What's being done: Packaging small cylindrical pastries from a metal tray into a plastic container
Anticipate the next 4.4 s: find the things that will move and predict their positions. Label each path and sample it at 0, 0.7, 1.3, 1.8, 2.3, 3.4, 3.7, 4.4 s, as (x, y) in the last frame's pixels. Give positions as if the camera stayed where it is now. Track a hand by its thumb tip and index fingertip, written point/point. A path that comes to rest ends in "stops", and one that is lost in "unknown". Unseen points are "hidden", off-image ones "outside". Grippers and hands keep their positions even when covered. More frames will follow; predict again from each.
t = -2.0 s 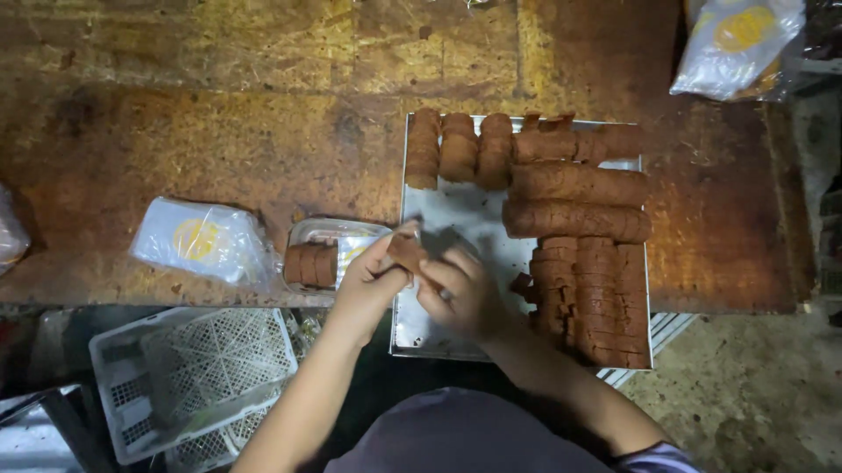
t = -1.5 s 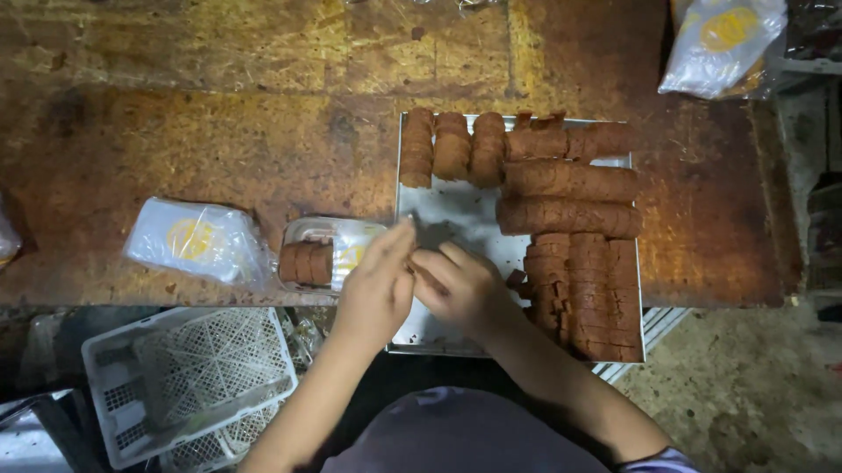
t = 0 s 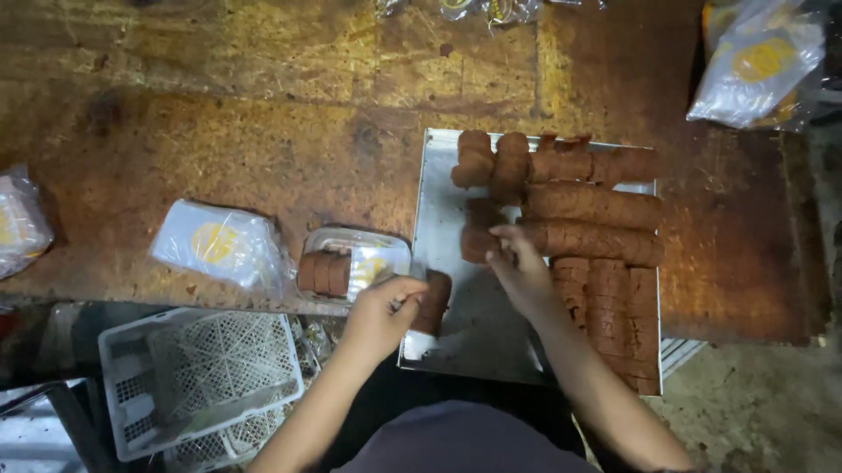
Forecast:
brown cake slice: hidden hidden (444, 242) (465, 266) hidden hidden hidden hidden
brown cake slice: hidden hidden (432, 293) (432, 293) (432, 293) (432, 293) (435, 303) (449, 306)
small clear bag with yellow logo: hidden (375, 282) (382, 275) (460, 276) hidden hidden hidden hidden
small clear bag with yellow logo: hidden hidden hidden hidden hidden (379, 267) (378, 274) (429, 259)
left hand: (415, 298)/(427, 287) (433, 300)/(448, 289) (407, 289)/(414, 272) (456, 314)/(478, 291) (406, 288)/(399, 288) (411, 290)/(382, 263) (403, 285)/(402, 279) (428, 301)/(444, 270)
right hand: (476, 262)/(480, 237) (496, 245)/(498, 206) (453, 248)/(461, 216) (466, 281)/(467, 240) (435, 284)/(441, 252) (463, 265)/(447, 231) (456, 316)/(432, 294) (441, 317)/(435, 294)

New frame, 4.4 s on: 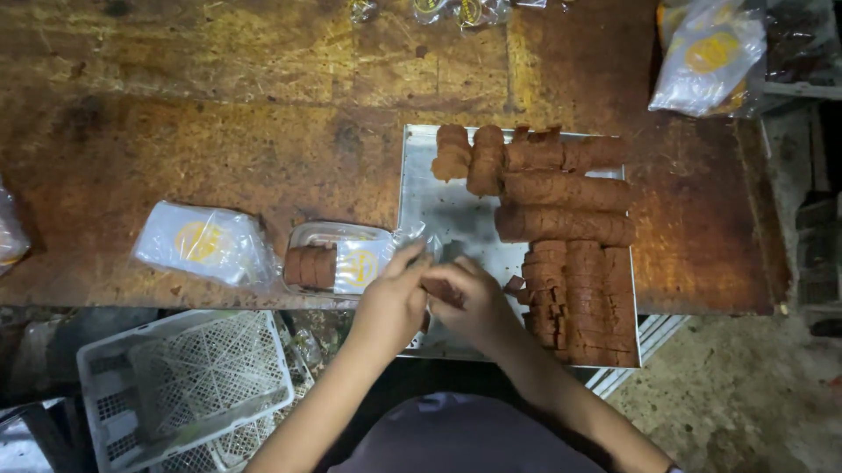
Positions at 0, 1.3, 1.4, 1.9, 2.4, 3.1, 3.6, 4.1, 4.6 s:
brown cake slice: (416, 315) (416, 315) (416, 321) (417, 338) (408, 245) hidden hidden hidden hidden
brown cake slice: hidden hidden hidden hidden hidden hidden (475, 254) (446, 291) hidden
small clear bag with yellow logo: (359, 267) (426, 249) (428, 260) hidden hidden hidden hidden hidden hidden
small clear bag with yellow logo: hidden (363, 267) (363, 267) (368, 259) (406, 248) hidden hidden hidden hidden
small clear bag with yellow logo: hidden hidden hidden hidden hidden (365, 258) (368, 260) (428, 258) hidden
left hand: (415, 286)/(430, 255) (419, 285)/(438, 265) (432, 303)/(456, 284) (387, 270)/(384, 266) (406, 267)/(413, 234) (395, 277)/(387, 280) (403, 283)/(412, 272) (436, 299)/(452, 264) (390, 287)/(387, 280)
right hand: (428, 301)/(421, 278) (430, 285)/(429, 261) (446, 271)/(448, 254) (418, 350)/(409, 309) (419, 274)/(412, 253) (436, 142)/(451, 114) (470, 247)/(470, 245) (450, 297)/(445, 274) (552, 235)/(556, 228)

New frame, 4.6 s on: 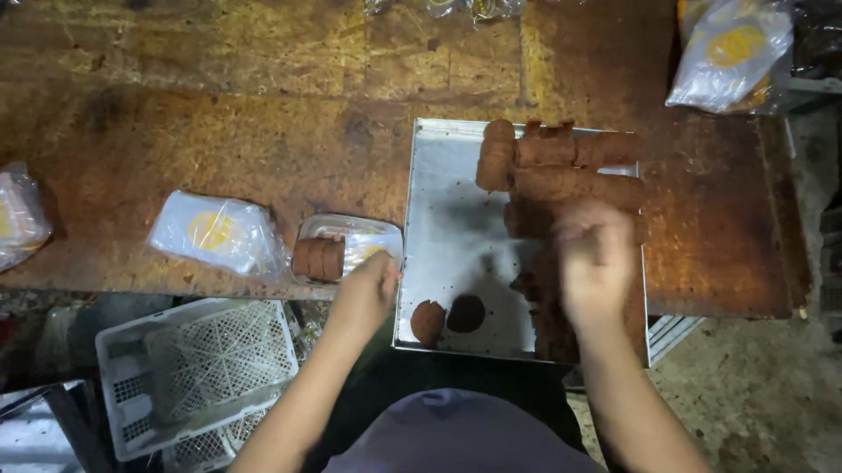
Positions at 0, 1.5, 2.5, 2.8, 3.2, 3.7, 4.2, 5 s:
brown cake slice: (428, 322) (428, 322) (474, 266) hidden hidden hidden hidden hidden
brown cake slice: hidden hidden hidden hidden (488, 262) (454, 280) (456, 301) (460, 332)
small clear bag with yellow logo: hidden (369, 260) (465, 264) hidden hidden hidden hidden hidden
small clear bag with yellow logo: hidden hidden (370, 263) (368, 261) (391, 265) (428, 270) (465, 259) (424, 264)
left hand: (396, 281)/(393, 275) (398, 273)/(400, 266) (454, 316)/(481, 287) (398, 275)/(400, 265) (400, 281)/(404, 277) (436, 291)/(452, 255) (475, 318)/(493, 300) (423, 311)/(437, 302)
right hand: (559, 232)/(564, 224) (539, 225)/(605, 173) (467, 285)/(472, 256) (566, 240)/(579, 202) (482, 273)/(493, 250) (466, 285)/(472, 262) (487, 277)/(482, 281) (454, 337)/(462, 330)

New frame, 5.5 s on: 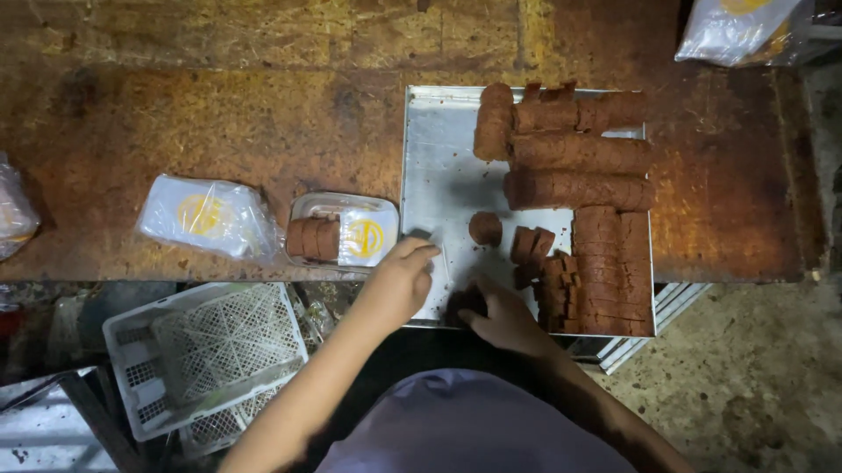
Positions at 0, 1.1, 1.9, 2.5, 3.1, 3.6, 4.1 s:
brown cake slice: (466, 305) (458, 284) hidden hidden hidden hidden hidden
brown cake slice: (485, 229) (485, 229) (472, 234) (464, 236) (485, 253) hidden hidden
brown cake slice: (542, 244) (542, 244) (542, 244) (542, 244) (542, 244) (537, 247) (458, 254)
small clear bag with yellow logo: (432, 252) (473, 269) (449, 242) hidden hidden hidden hidden
small clear bag with yellow logo: (366, 238) (366, 238) (366, 238) (363, 237) (456, 242) hidden hidden
small clear bag with yellow logo: hidden hidden hidden hidden (362, 243) (368, 234) (439, 240)
left hand: (425, 269)/(440, 257) (458, 294)/(474, 257) (484, 299)/(496, 265) (388, 251)/(390, 248) (450, 286)/(470, 258) (389, 250)/(382, 248) (443, 266)/(458, 229)
right hand: (461, 310)/(466, 288) (468, 301)/(452, 287) (463, 263)/(466, 212) (466, 244)/(477, 223) (467, 259)/(462, 226) (551, 254)/(533, 236) (462, 270)/(460, 250)

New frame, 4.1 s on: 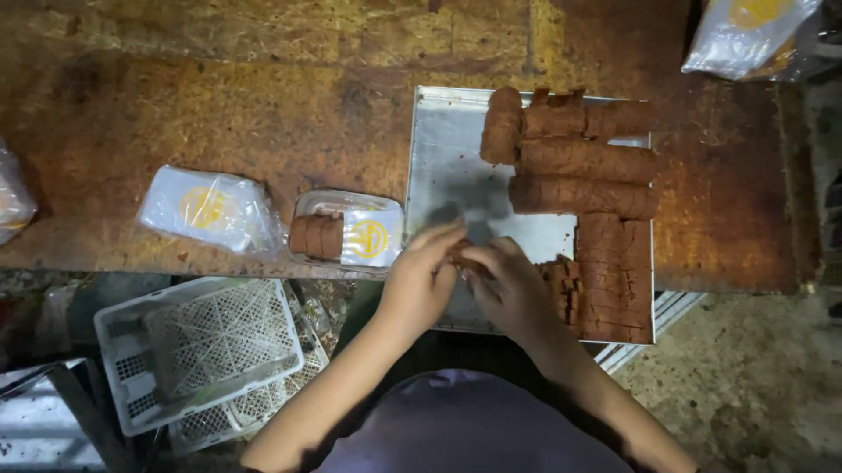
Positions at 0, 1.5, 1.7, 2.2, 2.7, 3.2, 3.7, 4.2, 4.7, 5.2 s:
brown cake slice: hidden hidden hidden (536, 241) (504, 245) (465, 255) hidden hidden hidden hidden
broken brown cake slice: hidden hidden hidden hidden hidden hidden hidden hidden (502, 243) (427, 217)
small clear bag with yellow logo: (367, 238) (534, 224) hidden hidden hidden hidden hidden hidden hidden hidden
small clear bag with yellow logo: hidden (372, 242) (367, 237) (366, 226) (374, 231) (449, 237) (532, 199) hidden hidden hidden
left hand: (449, 266)/(466, 230) (435, 268)/(451, 260) (394, 257)/(397, 252) (389, 242)/(393, 242) (396, 253)/(397, 248) (457, 269)/(476, 230) (426, 257)/(434, 243) (413, 251)/(413, 254) (410, 246)/(417, 249) (434, 268)/(437, 263)
right hand: (468, 271)/(467, 251) (544, 262)/(536, 233) (569, 275)/(565, 267) (542, 262)/(543, 237) (498, 261)/(496, 231) (479, 270)/(475, 254) (561, 267)/(552, 242) (537, 291)/(557, 284) (531, 268)/(519, 241) (515, 249)/(512, 235)

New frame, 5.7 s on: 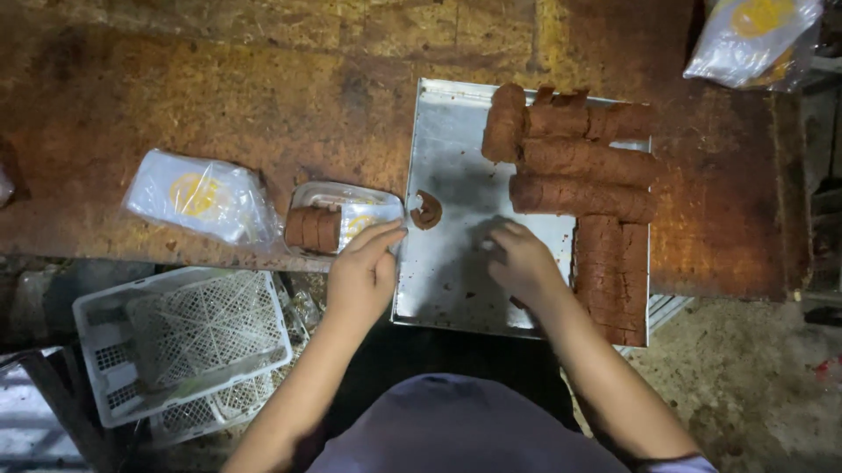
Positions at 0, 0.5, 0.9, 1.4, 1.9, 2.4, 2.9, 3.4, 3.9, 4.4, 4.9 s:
broken brown cake slice: (426, 210) (426, 208) (452, 219) (519, 273) hidden hidden hidden hidden hidden hidden hidden
brown cake slice: hidden hidden hidden hidden (556, 301) (504, 252) (519, 286) hidden hidden hidden hidden
brown cake slice: hidden hidden hidden hidden hidden hidden hidden (550, 308) (471, 261) (490, 284) hidden
small clear bag with yellow logo: hidden (367, 234) (367, 234) (367, 234) (372, 229) (459, 242) (496, 279) hidden hidden hidden hidden
small clear bag with yellow logo: hidden hidden hidden hidden hidden (368, 233) (368, 233) (372, 226) (458, 247) (473, 230) hidden
left hand: (386, 253)/(407, 237) (392, 273)/(416, 259) (401, 266)/(425, 249) (480, 307)/(506, 278) (401, 241)/(396, 243) (458, 277)/(480, 246) (484, 282)/(492, 276) (399, 250)/(396, 246) (464, 272)/(485, 240) (475, 283)/(499, 260) (388, 252)/(396, 251)
right hand: (484, 260)/(483, 238) (421, 221)/(430, 210) (448, 233)/(454, 209) (486, 278)/(493, 262) (579, 315)/(563, 287) (509, 261)/(526, 250) (541, 281)/(516, 257) (576, 323)/(537, 298) (477, 277)/(490, 272) (495, 295)/(483, 276) (584, 343)/(554, 289)

